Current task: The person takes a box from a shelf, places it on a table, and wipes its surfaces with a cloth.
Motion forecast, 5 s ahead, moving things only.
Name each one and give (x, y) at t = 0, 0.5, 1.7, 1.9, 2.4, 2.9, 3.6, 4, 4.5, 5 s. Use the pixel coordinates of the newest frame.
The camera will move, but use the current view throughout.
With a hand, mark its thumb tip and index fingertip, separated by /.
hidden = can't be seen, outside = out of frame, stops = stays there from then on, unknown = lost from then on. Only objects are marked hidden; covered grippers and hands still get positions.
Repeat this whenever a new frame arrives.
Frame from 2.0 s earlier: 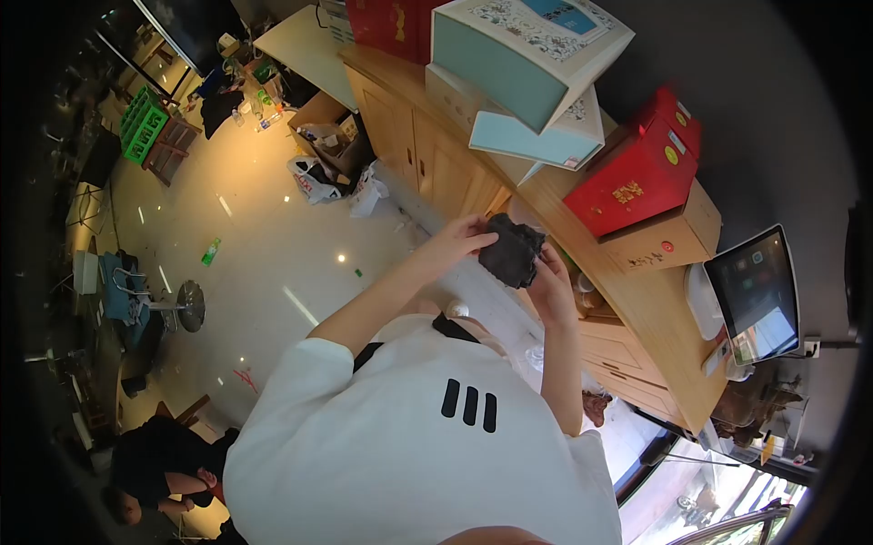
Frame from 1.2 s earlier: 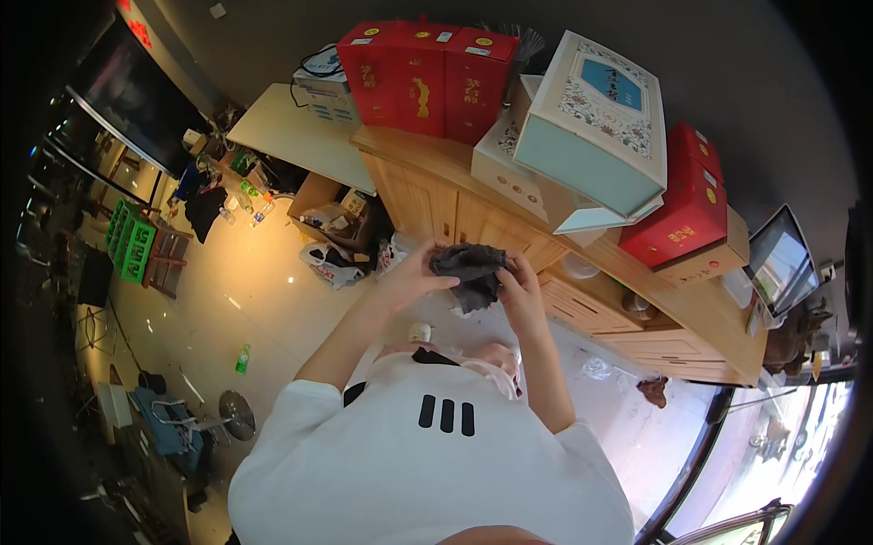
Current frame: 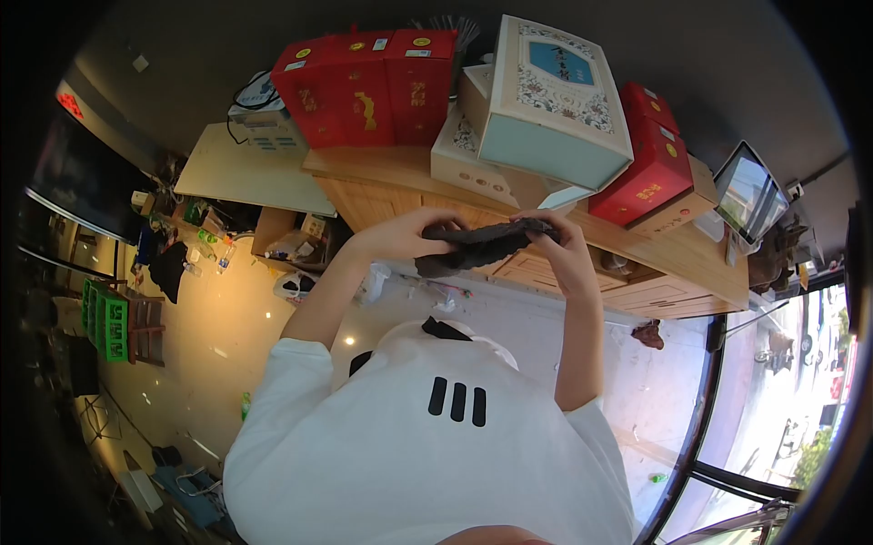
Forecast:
dark gray cloth: (480, 245) (464, 228) (501, 212) (510, 225) (572, 246) (616, 203) (613, 200) (614, 211) (385, 264) (253, 256)
cream floral gift box with blue label: (557, 95) (557, 95) (557, 95) (557, 95) (557, 95) (561, 96) (557, 96) (558, 64) (311, 125) (206, 165)
left hand: (452, 246)/(466, 230) (461, 196)/(474, 212) (465, 201)/(470, 182) (477, 212)/(488, 192) (473, 171)/(473, 174) (482, 103)/(499, 147) (494, 107)/(497, 139) (457, 95)/(468, 106) (224, 216)/(261, 202) (170, 239)/(191, 229)
right hand: (529, 230)/(521, 223) (521, 204)/(474, 208) (537, 227)/(535, 207) (522, 239)/(540, 203) (586, 250)/(600, 225) (614, 192)/(625, 187) (611, 179)/(620, 173) (618, 186)/(628, 187) (385, 239)/(396, 236) (248, 240)/(254, 237)

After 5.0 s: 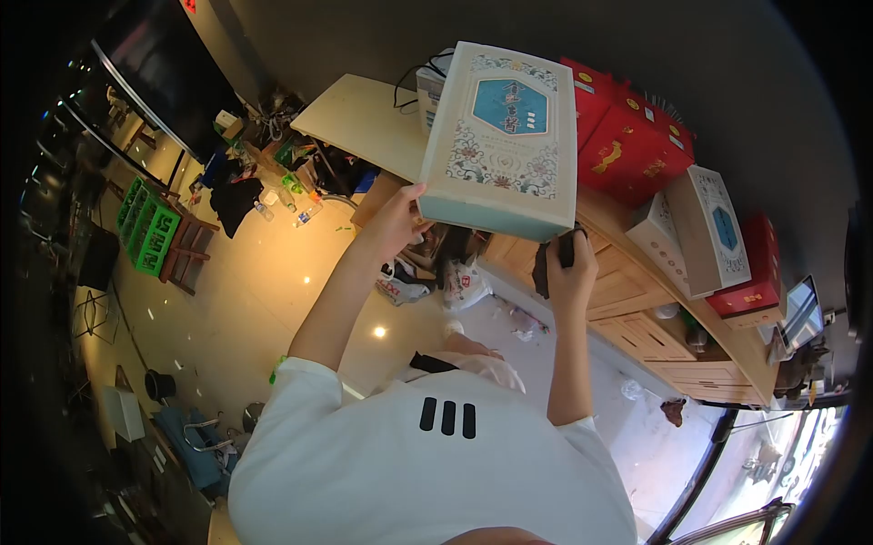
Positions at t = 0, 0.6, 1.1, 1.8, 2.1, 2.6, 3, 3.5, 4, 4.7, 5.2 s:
dark gray cloth: (555, 258) (451, 212) (416, 218) (459, 191) (438, 157) (437, 150) (441, 149) (427, 145) (418, 141) (428, 139) (424, 135)
cream floral gift box with blue label: (505, 131) (411, 131) (406, 151) (424, 163) stops
left hand: (419, 184)/(437, 185) (357, 183)/(373, 186) (364, 189)/(374, 193) (376, 186)/(382, 191) (376, 180)/(382, 184) (378, 185)/(379, 186) (378, 186)/(376, 184) (378, 187)/(375, 184) (378, 186)/(376, 184) (378, 185)/(375, 184) (379, 195)/(375, 187)
right hand: (557, 240)/(566, 240) (448, 209)/(454, 206) (417, 209)/(423, 208) (455, 195)/(463, 187) (429, 176)/(428, 170) (425, 160)/(425, 160) (434, 163)/(432, 161) (422, 157)/(420, 157) (413, 153)/(410, 154) (423, 151)/(420, 150) (417, 146)/(417, 148)

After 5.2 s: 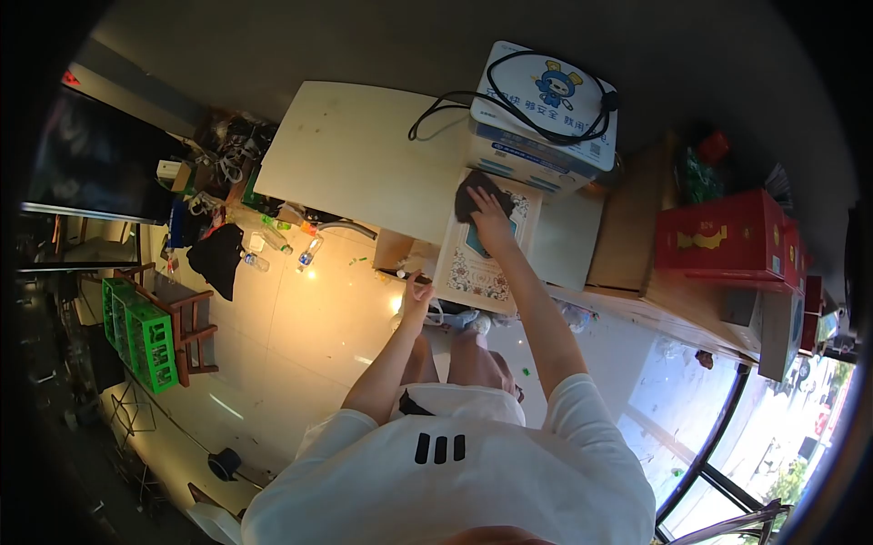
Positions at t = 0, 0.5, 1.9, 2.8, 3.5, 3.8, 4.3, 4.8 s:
dark gray cloth: (482, 198) (519, 203) (466, 256) (475, 248) (465, 289) (467, 290) (477, 291) (494, 299)
left hand: (433, 290)/(420, 272) (432, 285)/(420, 272) (423, 275)/(424, 267) (450, 236)/(429, 226) stops
right hand: (477, 220)/(475, 220) (508, 218)/(506, 218) (467, 282)/(459, 278) (475, 275)/(470, 272) (467, 321)/(468, 320) (472, 324)/(472, 321) (472, 324)/(472, 320) (488, 331)/(488, 326)

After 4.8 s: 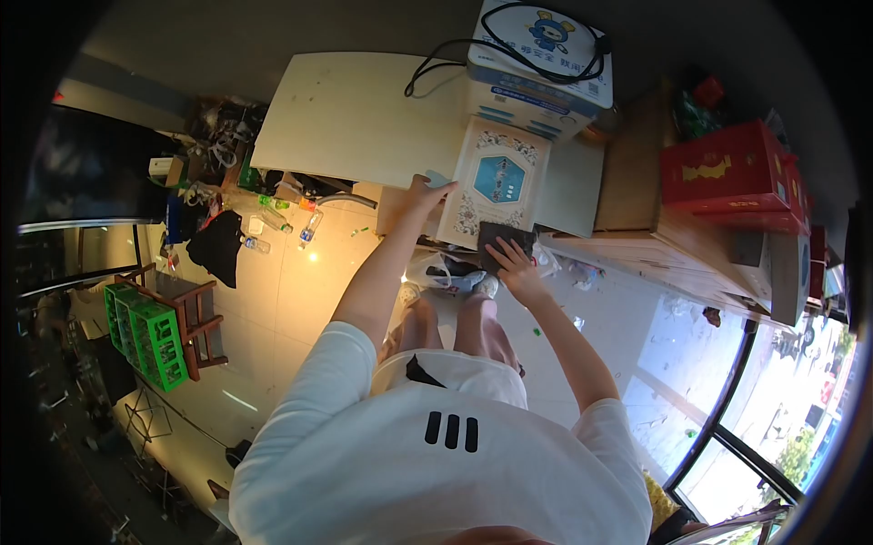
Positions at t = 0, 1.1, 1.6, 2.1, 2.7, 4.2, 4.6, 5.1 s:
dark gray cloth: (505, 244) (477, 229) (479, 237) (488, 241) (492, 238) stops
left hand: (456, 183)/(430, 179) (456, 184)/(428, 180) (455, 182)/(429, 179) (456, 183)/(431, 181) (456, 183)/(431, 181) (457, 222)/(439, 217) (459, 219)/(445, 217) (459, 219)/(446, 213)
right hand: (502, 277)/(501, 273) (472, 261)/(474, 259) (478, 271)/(479, 267) (487, 276)/(489, 272) (488, 272)/(492, 270) (478, 256)/(481, 244) (470, 250)/(470, 242) (476, 253)/(473, 243)

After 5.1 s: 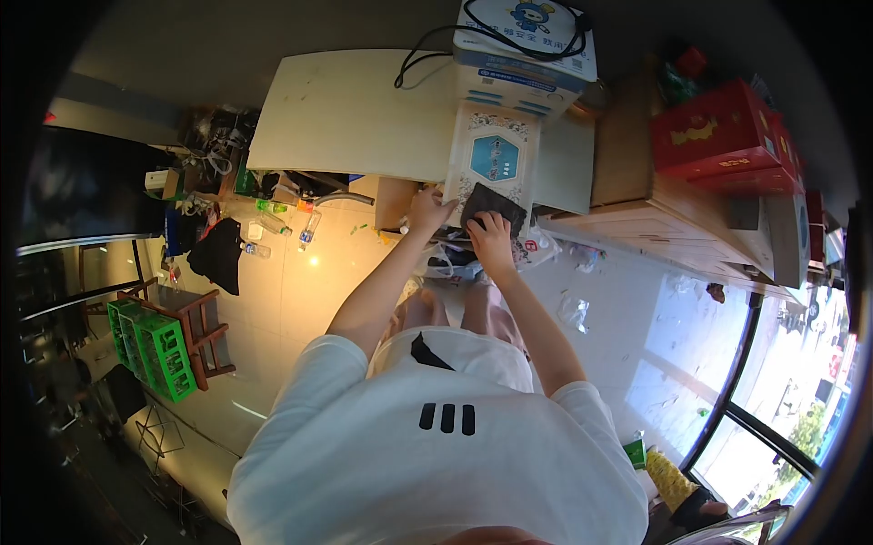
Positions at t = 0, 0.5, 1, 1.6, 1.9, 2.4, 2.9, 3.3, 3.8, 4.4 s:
dark gray cloth: (492, 210) (527, 142) (511, 158) (543, 168) (538, 141) (543, 151) (515, 186) (500, 131) (513, 136) (547, 180)
cream floral gift box with blue label: (492, 163) (494, 165) (495, 163) (496, 166) (495, 165) (496, 165) (475, 170) stops
left hand: (456, 202)/(443, 198) (468, 207)/(465, 190) (475, 205)/(466, 189) (486, 209)/(471, 186) (512, 202)/(503, 164) (515, 203)/(502, 163) (489, 209)/(462, 159) (482, 211)/(460, 155) stops
right hand: (475, 232)/(472, 222) (525, 163)/(523, 153) (512, 184)/(507, 173) (540, 174)/(544, 167) (535, 153)/(536, 137) (541, 163)/(541, 148) (513, 191)/(519, 179) (495, 151)/(488, 132) (511, 148)/(506, 131) (549, 185)/(550, 171)

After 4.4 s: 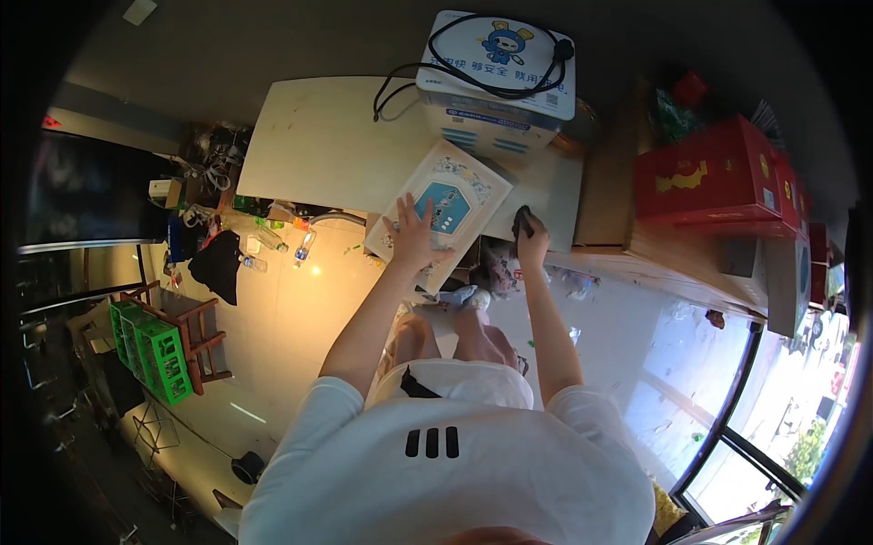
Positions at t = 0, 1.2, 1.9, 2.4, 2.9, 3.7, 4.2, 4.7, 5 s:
dark gray cloth: (522, 222) (451, 282) (437, 296) (445, 280) (437, 285) (468, 293) (520, 259) (524, 187) (484, 201)
cream floral gift box with blue label: (439, 214) (440, 215) (441, 215) (440, 216) (439, 216) (446, 215) (445, 220) (445, 190) (442, 192)
right hand: (524, 227)/(526, 212) (454, 276)/(460, 264) (444, 286)/(448, 276) (452, 273)/(455, 264) (431, 312)/(427, 292) (459, 301)/(471, 288) (523, 266)/(528, 252) (529, 187)/(531, 174) (483, 221)/(481, 206)

